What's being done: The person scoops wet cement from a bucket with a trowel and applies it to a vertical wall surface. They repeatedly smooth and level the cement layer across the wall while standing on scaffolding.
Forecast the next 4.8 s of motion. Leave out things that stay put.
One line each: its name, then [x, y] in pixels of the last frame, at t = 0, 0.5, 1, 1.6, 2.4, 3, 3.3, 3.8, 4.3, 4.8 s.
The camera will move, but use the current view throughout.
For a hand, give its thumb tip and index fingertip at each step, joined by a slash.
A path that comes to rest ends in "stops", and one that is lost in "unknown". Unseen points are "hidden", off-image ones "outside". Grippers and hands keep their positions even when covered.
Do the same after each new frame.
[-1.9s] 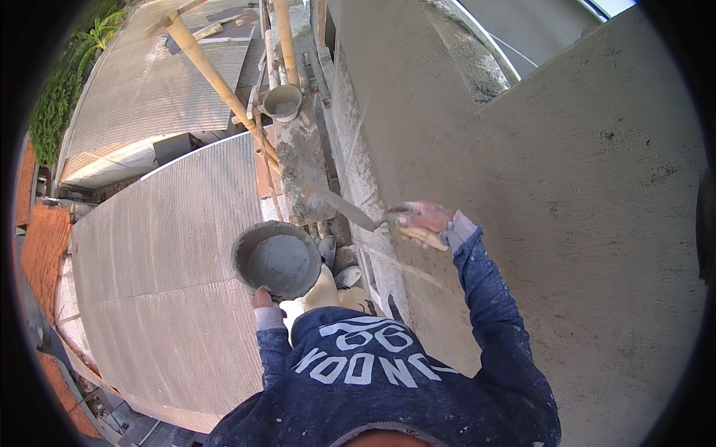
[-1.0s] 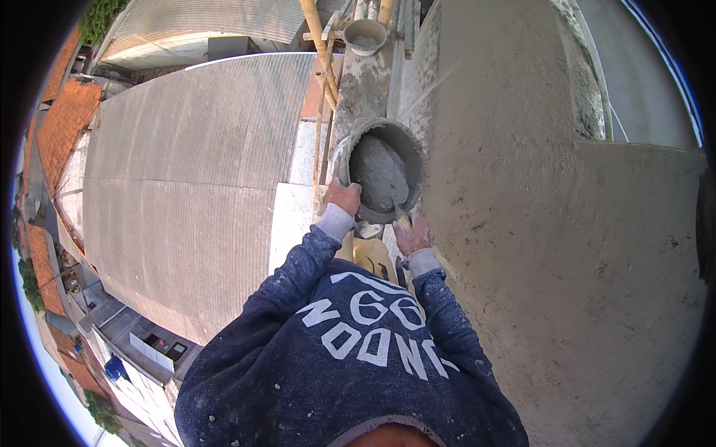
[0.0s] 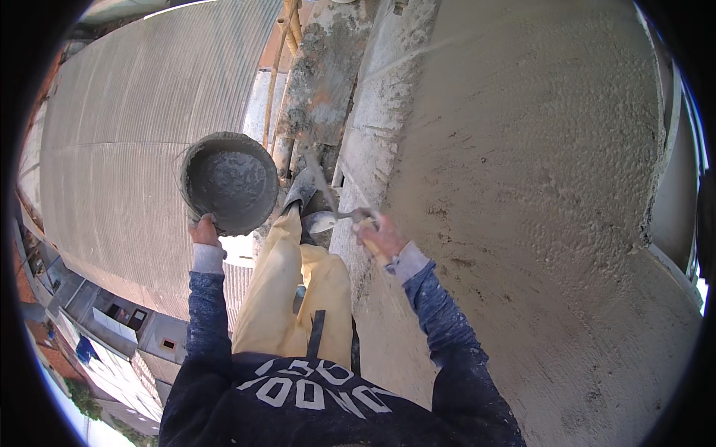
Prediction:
cement-caked bucket: [229, 184] [264, 181] [330, 175] [267, 162] [292, 167] [326, 156] [289, 153] [250, 164] [316, 163] [325, 158]
wooden-handled trowel: [333, 201] [392, 212] [347, 181] [281, 197] [347, 171] [344, 167] [303, 174] [433, 173] [354, 164] [341, 172]
left hand: [210, 210]/[206, 203] [240, 210]/[233, 196] [304, 199]/[299, 186] [241, 187]/[239, 182] [275, 191]/[270, 178] [304, 173]/[299, 156] [266, 173]/[264, 167] [230, 184]/[228, 178] [298, 179]/[293, 164] [302, 173]/[301, 159]
right hand: [355, 228]/[355, 218] [408, 268]/[421, 246] [352, 235]/[371, 222] [313, 236]/[321, 215] [369, 219]/[376, 199] [350, 207]/[359, 199] [324, 211]/[331, 200] [420, 196]/[432, 192] [361, 205]/[371, 188] [344, 210]/[354, 205]

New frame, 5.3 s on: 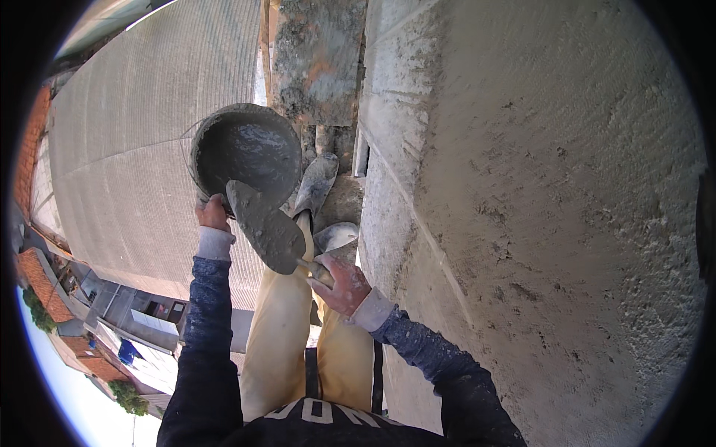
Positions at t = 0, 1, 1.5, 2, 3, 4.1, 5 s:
cement-caked bucket: [246, 158] [339, 220] [335, 203] [234, 191] [352, 212] [237, 230] [358, 233]
wooden-handled trowel: [273, 234] [350, 217] [359, 217] [295, 219] [360, 207] [575, 302] [365, 233]
left hand: [217, 193]/[217, 185] [306, 248]/[293, 215] [297, 232]/[292, 217] [213, 223]/[210, 217] [326, 241]/[307, 203] [216, 264]/[209, 249] [320, 266]/[309, 233]
right hand: [311, 284]/[317, 257] [364, 263]/[375, 247] [373, 272]/[386, 258] [325, 258]/[332, 240] [366, 250]/[379, 239] [537, 347]/[552, 334] [369, 288]/[383, 279]

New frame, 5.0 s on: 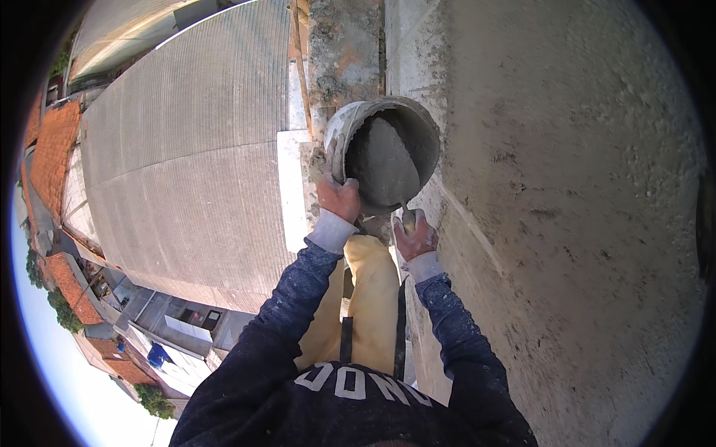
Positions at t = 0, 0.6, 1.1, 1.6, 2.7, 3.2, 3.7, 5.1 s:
cement-caked bucket: [383, 153] [307, 156] [267, 192] [378, 197] [312, 138] [328, 16] outside hidden
wooden-handled trowel: [392, 171] [336, 212] [572, 275] [419, 177] [302, 168] [359, 3] outside outside
left hand: [351, 182]/[343, 156] [280, 187]/[274, 176] [243, 224]/[235, 210] [333, 234]/[325, 206] [260, 178]/[254, 145] [263, 60]/[259, 34] outside unknown
right hand: [397, 221]/[410, 216] [374, 267]/[385, 241] [535, 341]/[554, 325] [434, 265]/[449, 238] [343, 255]/[363, 210] [396, 117]/[405, 91] [444, 17]/[458, 19] outside

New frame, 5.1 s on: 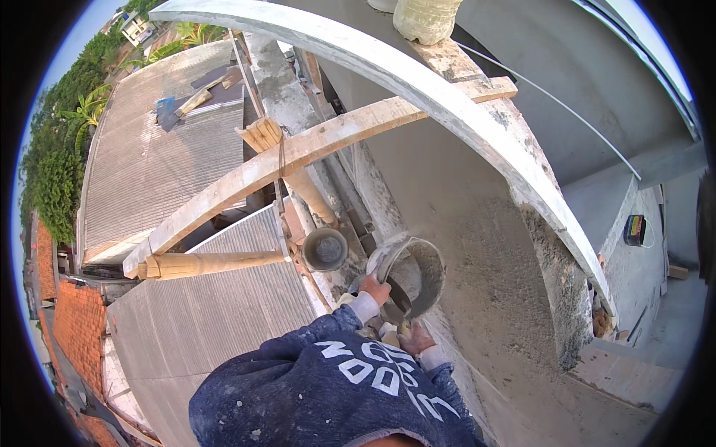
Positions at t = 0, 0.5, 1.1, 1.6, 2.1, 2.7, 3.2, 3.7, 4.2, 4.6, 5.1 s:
cement-caked bucket: [407, 277] [415, 264] [423, 275] [426, 292] [440, 300] [434, 303] [433, 303] [424, 265] [395, 221] [414, 283] [454, 354]
wooden-handled trowel: [399, 299] [409, 291] [441, 290] [435, 307] [427, 301] [427, 310] [434, 331] outside [480, 397] [443, 344] [436, 344]
left hand: [387, 284]/[382, 270] [394, 265]/[392, 246] [400, 273]/[400, 264] [401, 288]/[403, 276] [421, 293]/[428, 278] [421, 282]/[430, 275] [427, 278]/[429, 275] [423, 241]/[417, 242] [387, 199]/[383, 202] [407, 262]/[404, 258] [454, 337]/[463, 332]
right hand: [400, 335]/[415, 317] [399, 318]/[405, 311] [419, 331]/[440, 319] [418, 352]/[432, 343] [395, 329]/[401, 321] [384, 334]/[389, 327] [390, 330]/[390, 330] [382, 442]/[386, 441] [458, 378]/[454, 386] [398, 356]/[411, 361] [395, 350]/[402, 358]

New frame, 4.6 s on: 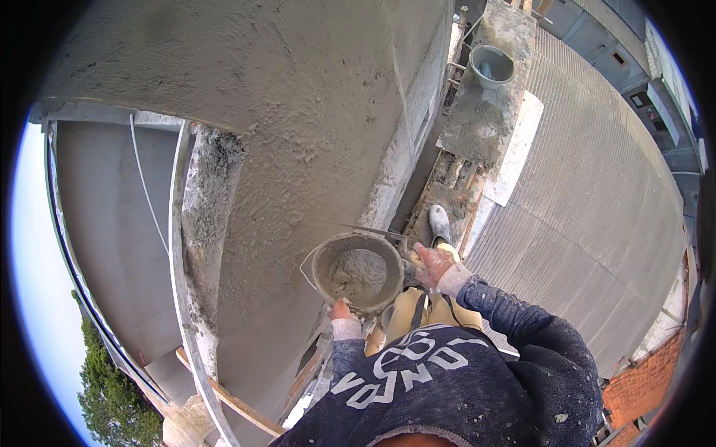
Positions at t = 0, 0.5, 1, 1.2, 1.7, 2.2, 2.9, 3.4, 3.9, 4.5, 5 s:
cement-caked bucket: [358, 273] [374, 219] [388, 218] [387, 215] [375, 221] [342, 280] [370, 260] [387, 214] [388, 214] [344, 284] [344, 303]
wooden-handled trowel: [376, 231] [384, 232] [382, 231] [393, 224] [417, 210] [543, 192] [393, 243] [395, 231] [396, 220] [514, 200] [353, 183]
left hand: [344, 301]/[345, 301] [354, 245]/[346, 233] [361, 240]/[351, 223] [359, 238]/[353, 226] [352, 239]/[344, 239] [337, 309]/[327, 303] [352, 280]/[349, 277] [366, 239]/[357, 221] [364, 232]/[358, 223] [327, 301]/[325, 301] [340, 324]/[336, 322]
right hand: [419, 271]/[417, 247] [417, 274]/[423, 254] [400, 278]/[395, 267] [410, 270]/[408, 254] [425, 258]/[426, 254] [499, 204]/[508, 205] [425, 272]/[426, 256] [415, 261]/[414, 249] [415, 262]/[413, 246] [477, 225]/[483, 222] [349, 230]/[357, 218]

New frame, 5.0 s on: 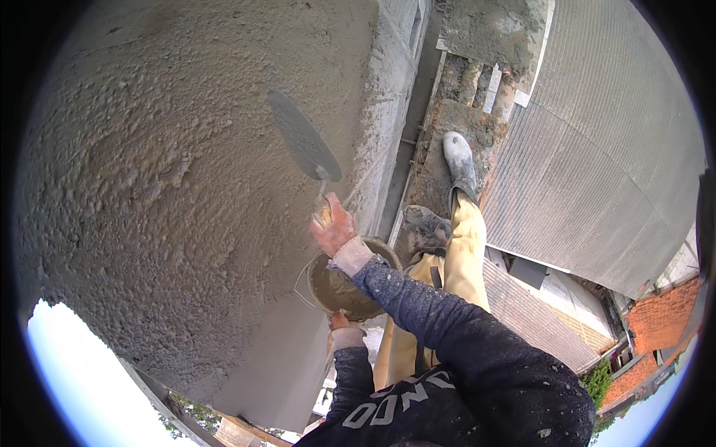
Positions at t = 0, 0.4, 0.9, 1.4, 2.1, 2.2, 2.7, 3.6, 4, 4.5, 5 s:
cement-caked bucket: [349, 284] [368, 236] [305, 273] [340, 246] [348, 207] [342, 216] [342, 287] [322, 243] [274, 325] [311, 278] [339, 228]
wooden-handled trowel: [308, 144] [394, 216] [397, 222] [357, 255] [433, 176] [496, 144] [513, 47] [369, 221] [369, 273] [336, 283] [409, 233]
left hand: [348, 313]/[344, 310] [348, 270]/[342, 263] [300, 313]/[259, 280] [306, 293]/[289, 266] [318, 244]/[322, 241] [317, 253]/[322, 253] [332, 321]/[331, 318] [308, 288]/[279, 264] [280, 357]/[216, 326] [285, 318]/[263, 288] [310, 266]/[313, 260]
right hand: [318, 222]/[328, 198] [444, 271]/[444, 248] [457, 286]/[469, 257] [408, 325]/[402, 294] [445, 273]/[446, 258] [487, 237]/[489, 227] [447, 65]/[469, 69] [430, 285]/[438, 254] [438, 323]/[453, 306] [396, 346]/[398, 330] [433, 318]/[441, 303]

